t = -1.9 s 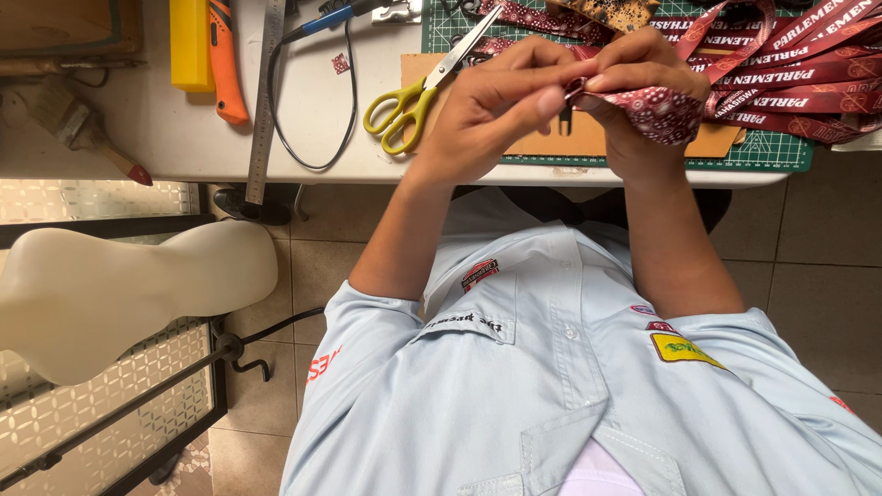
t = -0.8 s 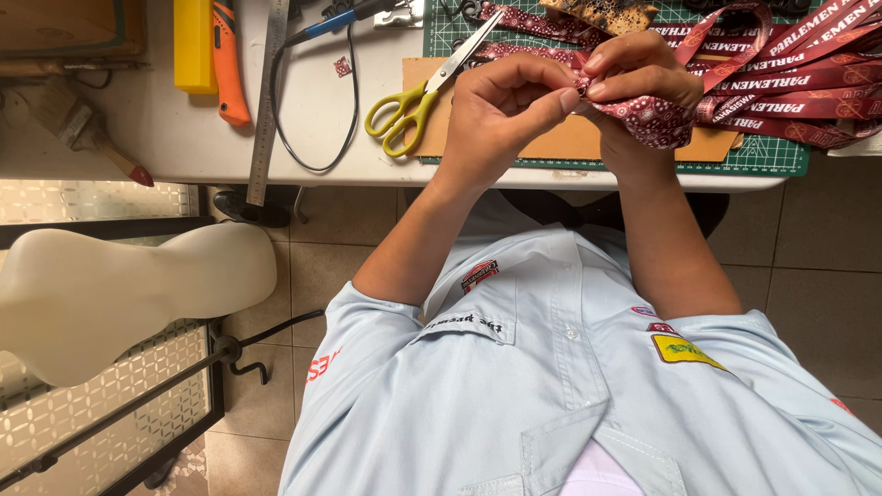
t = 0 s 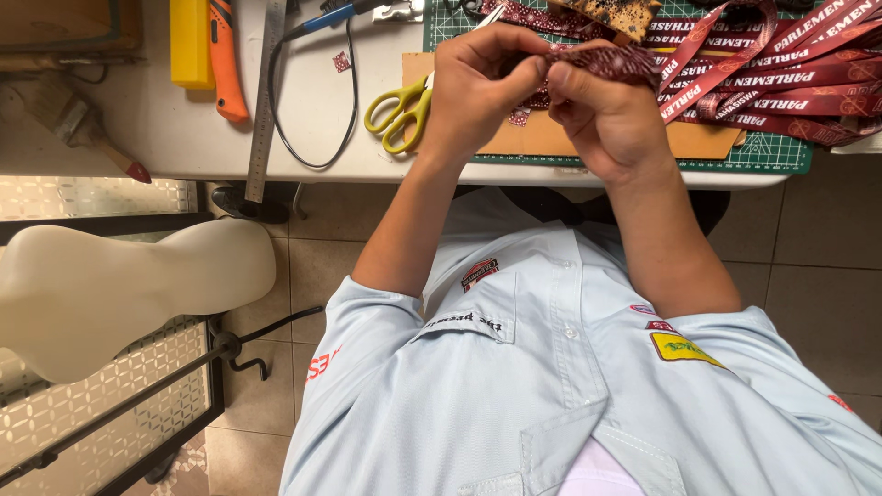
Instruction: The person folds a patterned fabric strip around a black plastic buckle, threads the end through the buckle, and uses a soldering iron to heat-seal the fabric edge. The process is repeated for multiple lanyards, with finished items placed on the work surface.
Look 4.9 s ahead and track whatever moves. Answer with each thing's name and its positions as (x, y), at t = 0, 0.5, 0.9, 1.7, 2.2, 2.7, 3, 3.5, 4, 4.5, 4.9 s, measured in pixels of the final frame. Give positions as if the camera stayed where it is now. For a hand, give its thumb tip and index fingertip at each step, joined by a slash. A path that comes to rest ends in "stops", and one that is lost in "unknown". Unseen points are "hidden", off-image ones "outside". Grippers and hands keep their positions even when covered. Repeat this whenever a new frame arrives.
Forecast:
maroon patterned lanyard strap: (617, 66) (587, 105) (582, 98) (583, 134) (584, 134) (584, 119) (574, 136) (585, 134) stops
black plastic buckle: (543, 63) (527, 86) (521, 74) (529, 87) (533, 83) (519, 76) (525, 87) (530, 92) (531, 93) (534, 89) (537, 97)
left hand: (539, 63)/(545, 48) (541, 84)/(548, 73) (542, 79)/(543, 62) (531, 67)/(546, 65) (531, 80)/(545, 61) (538, 90)/(543, 65) (545, 101)/(545, 73) (549, 107)/(547, 81) (550, 113)/(550, 86) (549, 108)/(556, 81) (551, 116)/(557, 95)
right hand: (565, 75)/(562, 72) (535, 110)/(559, 71) (545, 100)/(561, 71) (561, 86)/(563, 74) (564, 83)/(566, 72) (576, 72)/(567, 66) (572, 112)/(569, 80) (600, 105)/(594, 104) (583, 103)/(579, 90) (585, 106)/(576, 85) (589, 111)/(582, 92)

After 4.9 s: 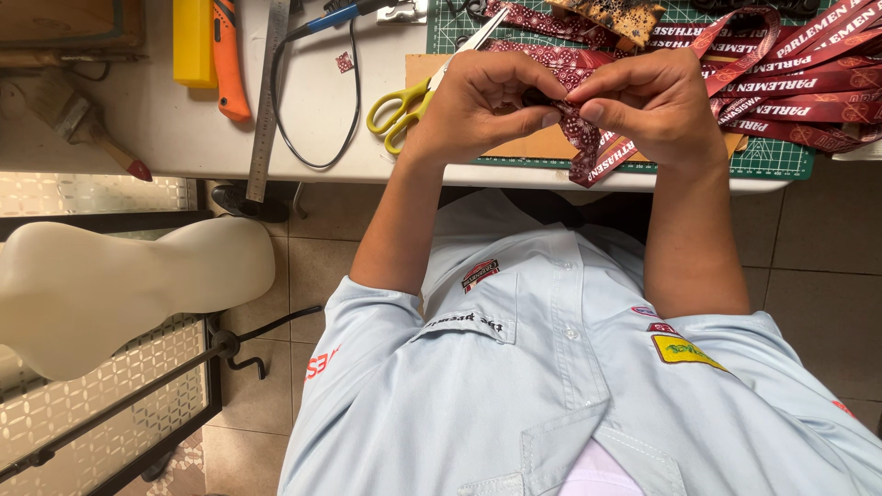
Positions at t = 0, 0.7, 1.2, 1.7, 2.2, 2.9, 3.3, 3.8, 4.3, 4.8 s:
maroon patterned lanyard strap: (584, 141) (584, 143) (583, 140) (598, 153) (606, 152) (577, 97) (594, 144) (594, 147) (574, 46) (574, 27)
black plastic buckle: (539, 98) (541, 106) (537, 108) (538, 85) (540, 87) (527, 78) (540, 86) (536, 74) (375, 34) (366, 40)
left hand: (553, 117)/(559, 96) (555, 130)/(566, 97) (547, 135)/(560, 94) (551, 100)/(563, 70) (558, 110)/(566, 70) (540, 87)/(550, 62) (539, 91)/(554, 65) (555, 83)/(555, 59) (393, 37)/(390, 17) (386, 40)/(379, 20)
right hand: (591, 112)/(584, 94) (582, 112)/(580, 96) (585, 112)/(585, 95) (574, 91)/(575, 81) (571, 87)/(572, 71) (552, 113)/(567, 76) (568, 89)/(571, 79) (567, 79)/(568, 70) (722, 34)/(722, 29) (807, 25)/(808, 26)

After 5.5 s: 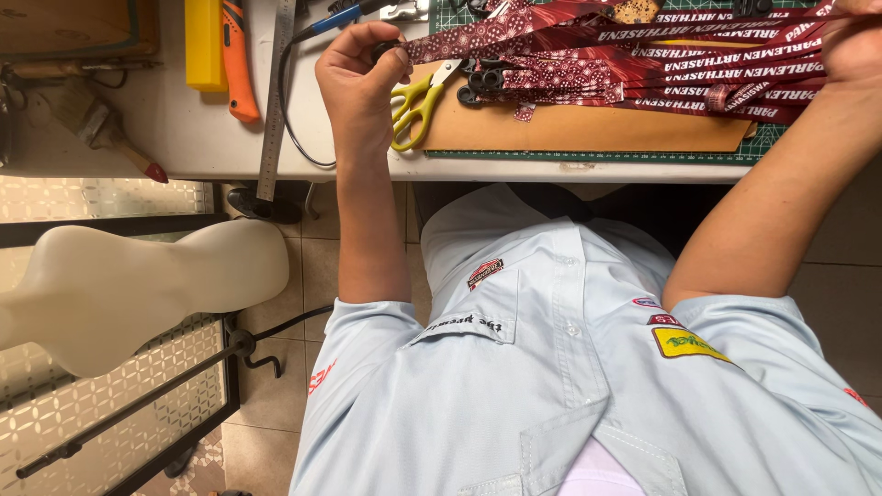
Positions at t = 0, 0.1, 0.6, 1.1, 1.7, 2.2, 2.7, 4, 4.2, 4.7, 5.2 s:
maroon patterned lanyard strap: (579, 28) (579, 28) (583, 33) (589, 67) (584, 101) (558, 65) (566, 70) (574, 118) (574, 119) (576, 126) (575, 116)
black plastic buckle: (384, 50) (385, 50) (389, 55) (504, 76) (503, 59) (480, 52) (481, 58) (504, 69) (505, 70) (516, 75) (527, 78)
left hand: (400, 52)/(395, 33) (400, 52)/(395, 33) (401, 57)/(395, 37) (523, 79)/(504, 42) (532, 73)/(510, 20) (507, 47)/(484, 2) (510, 56)/(490, 9) (529, 85)/(516, 31) (531, 84)/(517, 37) (543, 90)/(528, 41) (549, 98)/(545, 57)
right hand: (822, 14)/(824, 16) (823, 13)/(825, 15) (835, 14)/(838, 18) (666, 4)/(673, 4) (599, 112)/(586, 36) (560, 90)/(576, 24) (556, 90)/(570, 39) (568, 96)/(580, 35) (564, 89)/(582, 67) (575, 90)/(580, 70) (586, 74)/(595, 63)

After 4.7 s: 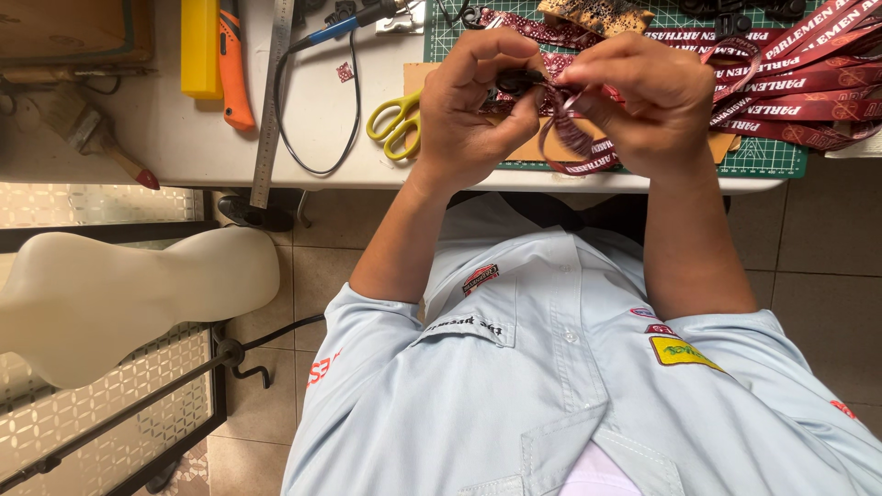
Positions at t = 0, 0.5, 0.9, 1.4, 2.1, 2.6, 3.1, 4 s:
maroon patterned lanyard strap: (573, 132) (572, 122) (561, 131) (551, 128) (562, 156) (566, 83) (577, 61) (581, 74)
black plastic buckle: (515, 81) (526, 85) (537, 96) (515, 96) (517, 97) (490, 79) (486, 71) (512, 82)
left hand: (542, 97)/(528, 49) (547, 104)/(544, 65) (546, 101)/(542, 84) (544, 101)/(536, 79) (542, 106)/(540, 86) (516, 88)/(510, 66) (515, 70)/(510, 49) (541, 81)/(537, 64)
right hand: (572, 98)/(578, 78) (583, 82)/(593, 71) (563, 104)/(581, 94) (562, 127)/(570, 98) (567, 98)/(571, 85) (596, 91)/(588, 57) (607, 97)/(648, 23) (554, 94)/(555, 71)

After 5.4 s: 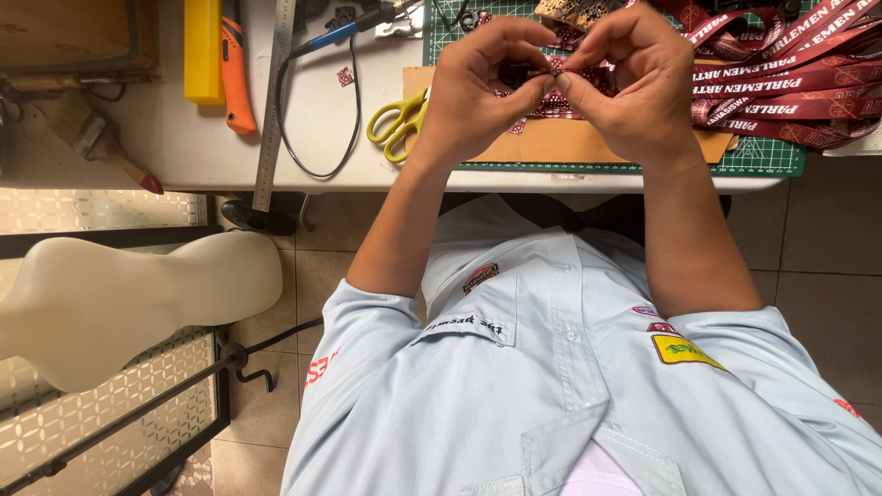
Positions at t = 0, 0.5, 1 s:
black plastic buckle: (515, 73) (515, 81) (387, 65)
left hand: (548, 83)/(550, 41) (537, 88)/(552, 76) (397, 64)/(396, 51)
right hand: (561, 74)/(585, 55) (560, 80)/(574, 56) (723, 31)/(721, 32)

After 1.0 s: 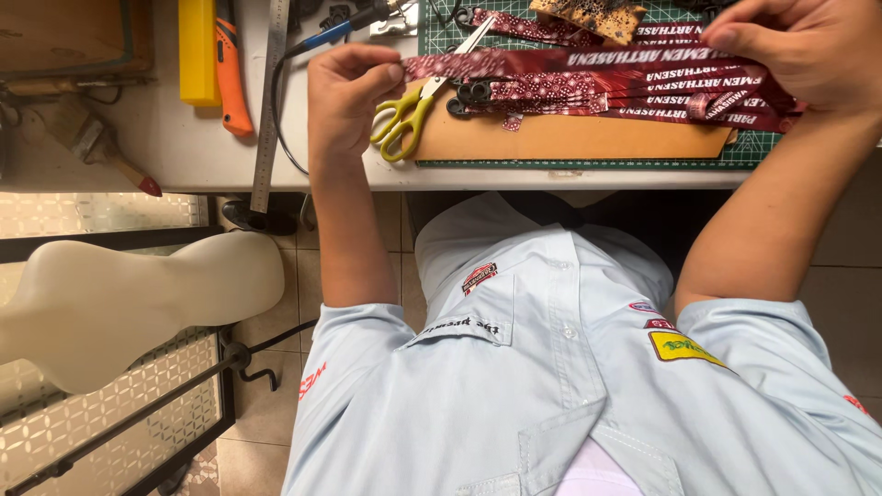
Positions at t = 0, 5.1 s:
maroon patterned lanyard strap: (565, 61) (603, 19)
right hand: (720, 25)/(718, 26) (635, 28)/(628, 27)

